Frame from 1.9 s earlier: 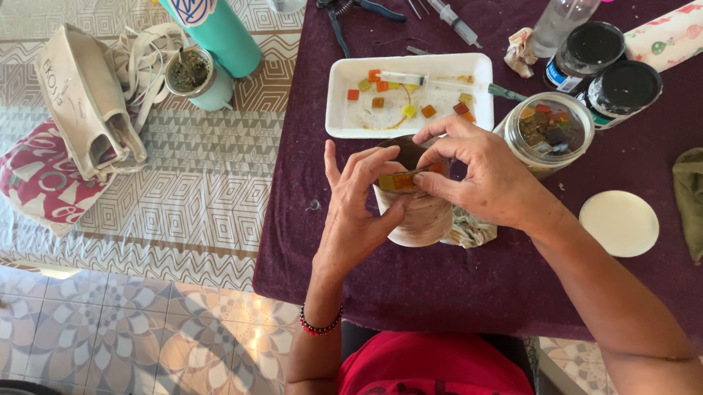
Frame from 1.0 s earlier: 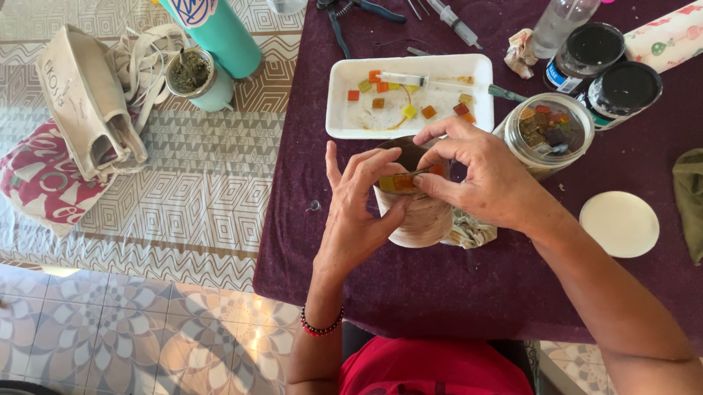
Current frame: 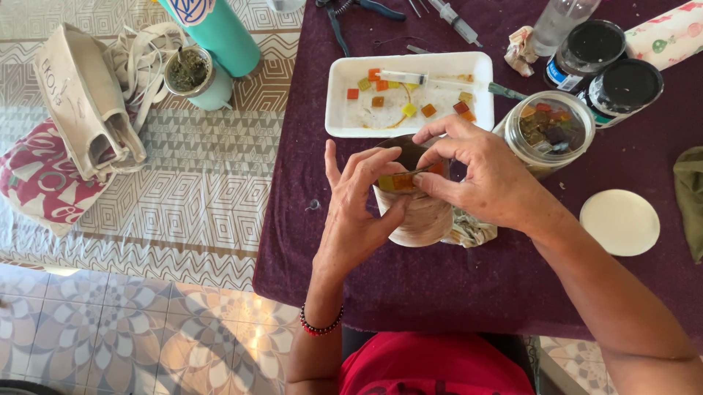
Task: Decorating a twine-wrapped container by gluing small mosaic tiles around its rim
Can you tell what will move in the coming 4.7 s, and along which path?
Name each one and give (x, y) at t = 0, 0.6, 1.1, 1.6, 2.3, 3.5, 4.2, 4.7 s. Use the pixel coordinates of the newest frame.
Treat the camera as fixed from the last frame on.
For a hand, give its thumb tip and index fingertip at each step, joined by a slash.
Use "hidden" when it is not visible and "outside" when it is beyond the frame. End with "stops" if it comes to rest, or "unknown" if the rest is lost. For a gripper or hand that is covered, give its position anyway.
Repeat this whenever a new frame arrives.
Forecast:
left hand: (408, 197)/(401, 156) (401, 200)/(397, 154) (392, 192)/(385, 151) (395, 191)/(386, 152) (396, 191)/(389, 153) (398, 197)/(392, 155) stops
right hand: (418, 181)/(417, 178) (413, 181)/(410, 165) (430, 167)/(410, 150) (422, 179)/(414, 165) (422, 180)/(419, 171) (426, 183)/(424, 180) stops

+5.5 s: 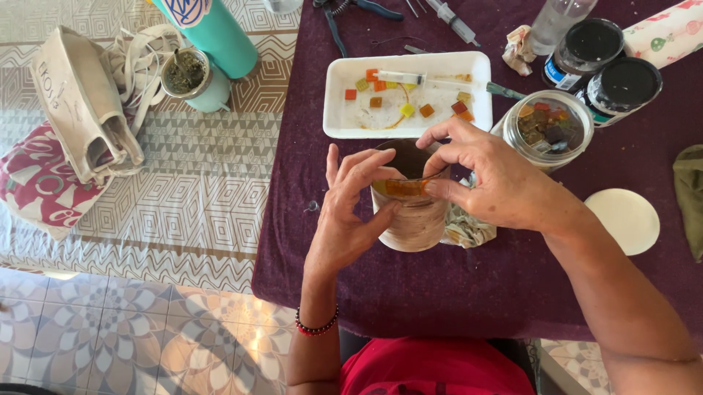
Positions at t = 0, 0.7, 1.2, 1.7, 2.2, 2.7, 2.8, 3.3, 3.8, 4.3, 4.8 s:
left hand: (396, 203)/(393, 155) (398, 204)/(395, 158) (401, 206)/(396, 160) (401, 206)/(396, 160) (397, 206)/(396, 159) (399, 206)/(396, 161) (398, 207)/(395, 160) (393, 199)/(380, 151) (394, 200)/(383, 150) (396, 201)/(385, 151) (388, 199)/(375, 150)
right hand: (423, 192)/(426, 187) (426, 193)/(427, 189) (424, 197)/(429, 192) (425, 197)/(429, 193) (427, 196)/(429, 194) (428, 197)/(427, 192) (428, 196)/(427, 191) (438, 201)/(411, 160) (424, 198)/(420, 176) (422, 194)/(421, 184) (423, 216)/(407, 158)

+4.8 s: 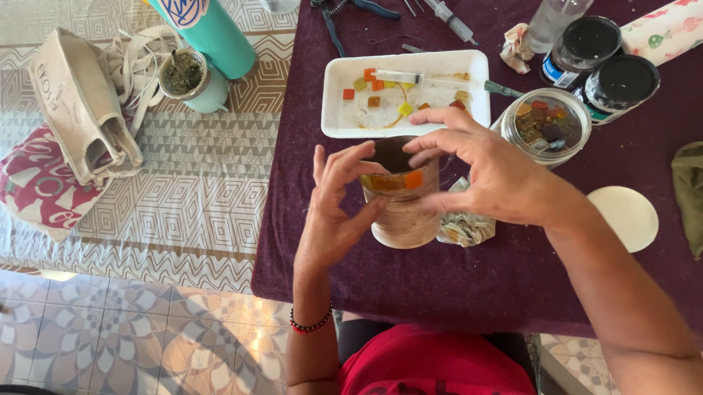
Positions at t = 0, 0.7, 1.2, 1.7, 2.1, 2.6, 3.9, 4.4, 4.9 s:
twine-wrapped container with tiles: (402, 194) (397, 202) (383, 202) (387, 199) (388, 200) (386, 194) (402, 174) (398, 176) (393, 182)
crumpled beige rag: (466, 224) (466, 224) (466, 224) (466, 224) (466, 224) (466, 224) (478, 195) (467, 192) (462, 190)
left hand: (386, 199)/(373, 150) (378, 211)/(365, 162) (357, 219)/(334, 165) (404, 256)/(386, 213) (399, 254)/(382, 203) (406, 244)/(363, 187) (415, 230)/(357, 162) (404, 228)/(310, 158) (405, 239)/(347, 164)
right hand: (421, 216)/(405, 158) (436, 180)/(422, 169) (417, 235)/(396, 183) (427, 207)/(398, 174) (428, 207)/(398, 175) (450, 201)/(454, 149) (476, 221)/(461, 200) (463, 199)/(462, 198) (461, 202)/(457, 203)

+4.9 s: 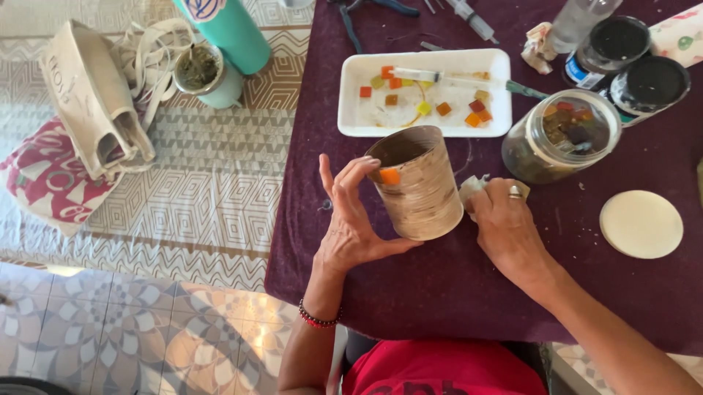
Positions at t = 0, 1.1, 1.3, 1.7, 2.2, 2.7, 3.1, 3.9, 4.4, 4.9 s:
crumpled beige rag: (484, 193) (478, 211) stops
clear glue syringe with long plunger: (439, 77) (439, 77) (439, 78) (442, 74) (495, 77) (505, 101) (488, 97) (479, 154) (466, 153) (463, 152)
right hand: (478, 205)/(475, 205) (461, 81)/(456, 78) (444, 77)/(441, 63) (449, 81)/(448, 66) (500, 50)/(476, 52) (463, 100)/(457, 76) (493, 109)/(468, 133) (577, 144)/(484, 145) (527, 131)/(468, 122) (517, 131)/(463, 119)

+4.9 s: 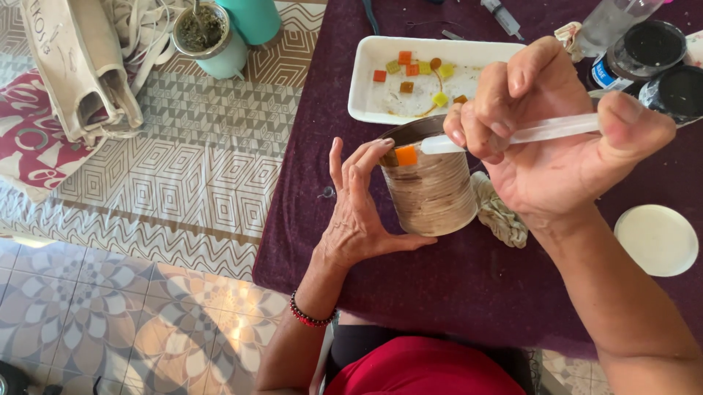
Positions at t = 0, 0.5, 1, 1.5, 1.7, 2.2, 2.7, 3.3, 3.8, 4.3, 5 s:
clear glue syringe with long plunger: (521, 133) (522, 133) (533, 126) (535, 124) (537, 125) (545, 117) (551, 117) (557, 111) (560, 111) (566, 106) (566, 106)
right hand: (611, 104)/(522, 94) (608, 97)/(520, 90) (626, 88)/(530, 75) (623, 84)/(528, 75) (621, 84)/(526, 79) (645, 72)/(541, 62) (635, 73)/(539, 69) (652, 66)/(552, 56) (643, 67)/(543, 62) (665, 58)/(563, 43) (650, 60)/(555, 52)

